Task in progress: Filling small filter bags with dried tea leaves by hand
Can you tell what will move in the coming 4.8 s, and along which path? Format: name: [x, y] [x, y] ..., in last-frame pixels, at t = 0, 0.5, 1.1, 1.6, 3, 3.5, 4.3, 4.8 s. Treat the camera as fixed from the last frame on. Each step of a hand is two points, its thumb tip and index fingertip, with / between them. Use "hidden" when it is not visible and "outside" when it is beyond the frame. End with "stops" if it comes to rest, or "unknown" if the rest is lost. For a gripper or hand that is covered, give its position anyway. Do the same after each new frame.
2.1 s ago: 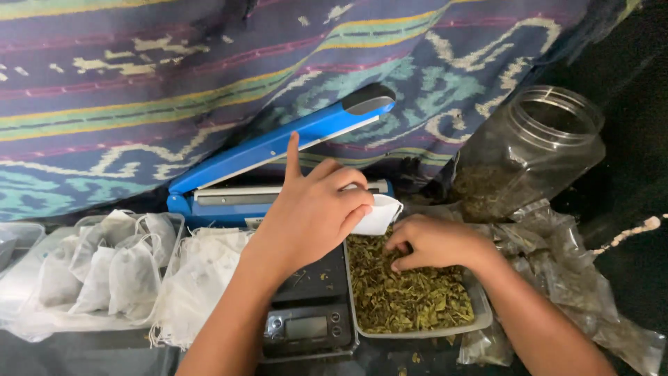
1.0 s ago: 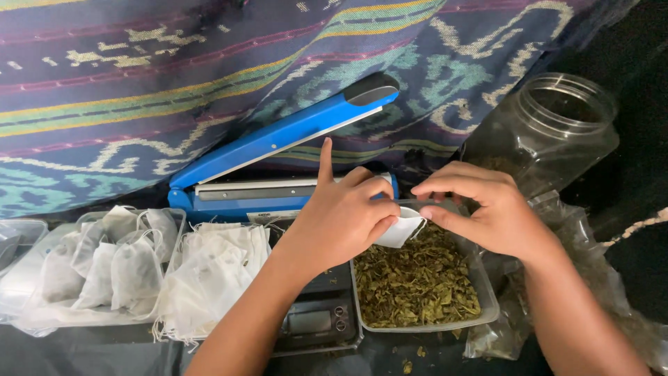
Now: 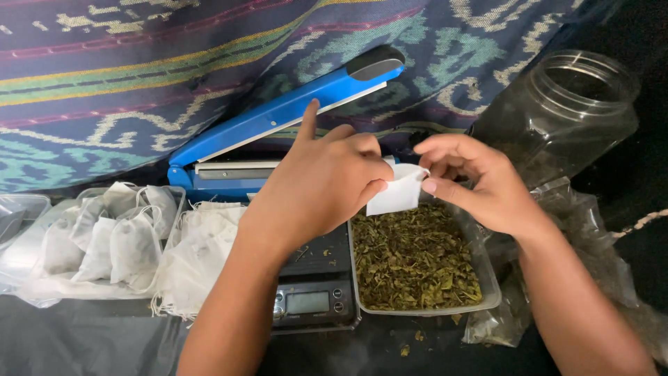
small white drawstring filter bag: [397, 190] [390, 204] [405, 217] [397, 214] [407, 239] [394, 184] [402, 210] [395, 200]
left hand: [379, 178]/[375, 190] [370, 181]/[364, 193] [393, 200]/[386, 207] [391, 194]/[387, 201] [400, 219]/[390, 223] [378, 177]/[373, 186] [393, 193]/[387, 204] [383, 184]/[381, 193]
right hand: [425, 185]/[417, 154] [397, 242]/[391, 226] [423, 193]/[416, 181] [421, 207]/[414, 201] [415, 221]/[424, 226] [427, 239]/[410, 217] [438, 188]/[432, 177] [431, 201]/[415, 183]

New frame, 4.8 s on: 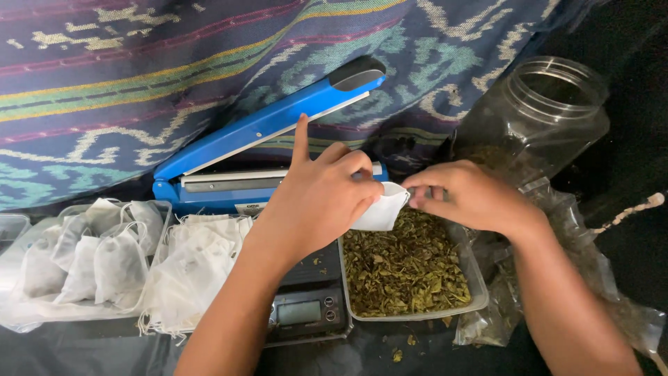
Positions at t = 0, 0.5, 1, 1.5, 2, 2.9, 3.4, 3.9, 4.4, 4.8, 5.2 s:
small white drawstring filter bag: [382, 208] [378, 205] [378, 204] [384, 214] [388, 228] [377, 220] [373, 209] [371, 206] [376, 210] [381, 216] [380, 215]
pinch of dried tea leaves: hidden hidden hidden hidden hidden hidden hidden hidden [400, 176] [396, 187] [434, 160]
left hand: [369, 193]/[367, 202] [368, 188]/[362, 203] [367, 193]/[365, 201] [376, 196]/[367, 216] [376, 204]/[370, 218] [376, 199]/[368, 205] [368, 191]/[362, 198] [367, 191]/[360, 198] [372, 194]/[364, 204] [379, 195]/[375, 203] [376, 197]/[372, 203]
right hand: [417, 206]/[402, 190] [404, 221]/[405, 221] [401, 216]/[409, 209] [408, 199]/[396, 185] [403, 214]/[401, 211] [400, 195]/[390, 183] [377, 241]/[374, 221] [393, 222]/[382, 210] [410, 183]/[406, 177] [404, 184]/[400, 182] [436, 162]/[440, 164]

